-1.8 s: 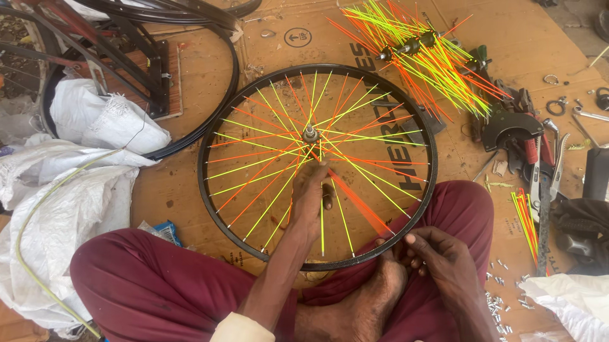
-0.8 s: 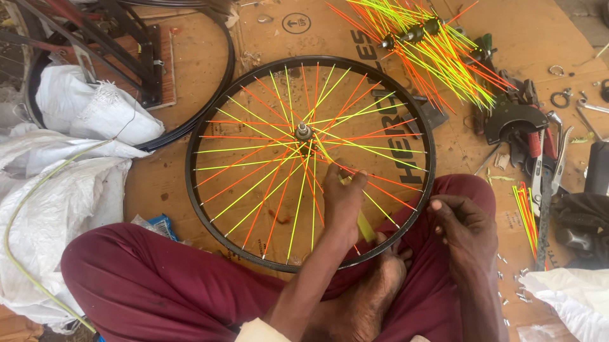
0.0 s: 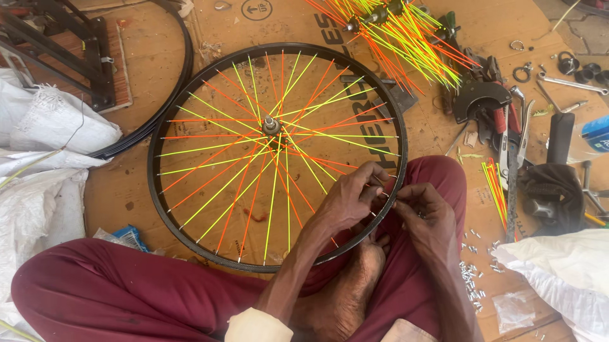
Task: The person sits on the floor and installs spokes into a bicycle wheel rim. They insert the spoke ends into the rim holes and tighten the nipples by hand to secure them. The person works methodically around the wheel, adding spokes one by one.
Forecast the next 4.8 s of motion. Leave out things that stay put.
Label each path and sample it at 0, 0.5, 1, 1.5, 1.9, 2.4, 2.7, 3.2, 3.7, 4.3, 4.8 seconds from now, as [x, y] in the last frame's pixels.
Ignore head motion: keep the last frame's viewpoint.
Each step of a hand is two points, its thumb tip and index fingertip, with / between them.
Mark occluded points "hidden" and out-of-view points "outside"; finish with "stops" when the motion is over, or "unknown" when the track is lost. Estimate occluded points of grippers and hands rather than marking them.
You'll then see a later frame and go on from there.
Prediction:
left hand: [379, 192]/[385, 181] [384, 195]/[383, 177] [387, 184]/[379, 169] [383, 197]/[385, 171] [390, 190]/[388, 171] [379, 239]/[364, 219] [400, 205]/[386, 193] [379, 190]/[386, 181] [380, 193]/[387, 184] [387, 191]/[383, 173] [388, 196]/[385, 161]
right hand: [397, 203]/[401, 197] [393, 199]/[395, 191] [400, 206]/[396, 199] [415, 220]/[408, 212] [405, 216]/[407, 206] [413, 212]/[407, 203] [411, 209]/[410, 199] [398, 208]/[400, 200] [392, 204]/[399, 200] [391, 207]/[391, 202] [476, 243]/[476, 238]

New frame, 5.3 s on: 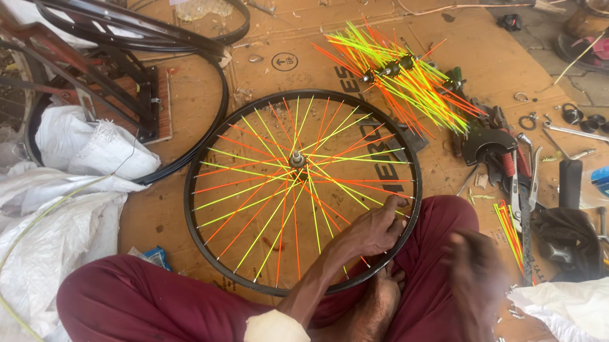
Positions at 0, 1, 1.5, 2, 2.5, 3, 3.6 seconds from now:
black bicycle wheel with neon yellow and orange spokes: [303, 192] [307, 176] [266, 59] [363, 31] outside [472, 38] [472, 38]
left hand: [401, 222]/[403, 198] [345, 234]/[360, 202] [204, 198]/[198, 184] [239, 200]/[232, 186] [250, 191]/[243, 181] [265, 167]/[253, 160] [244, 156]/[231, 157]
right hand: [456, 239]/[456, 234] [408, 161]/[413, 158] [325, 112]/[358, 101] [443, 93]/[453, 93] outside [470, 46]/[484, 39] [362, 27]/[362, 17]

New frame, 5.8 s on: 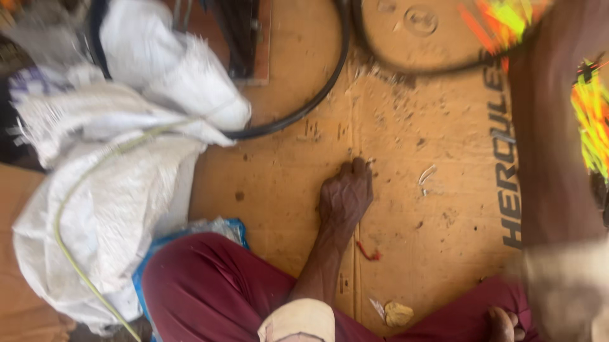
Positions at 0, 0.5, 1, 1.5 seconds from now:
bare black bicycle rim: [452, 14] outside [526, 203] [521, 240]
left hand: [368, 167]/[358, 175] [326, 146]/[341, 160] [372, 187]/[358, 178] [362, 234]/[335, 229]
right hand: outside outside [586, 301]/[584, 297] [598, 323]/outside

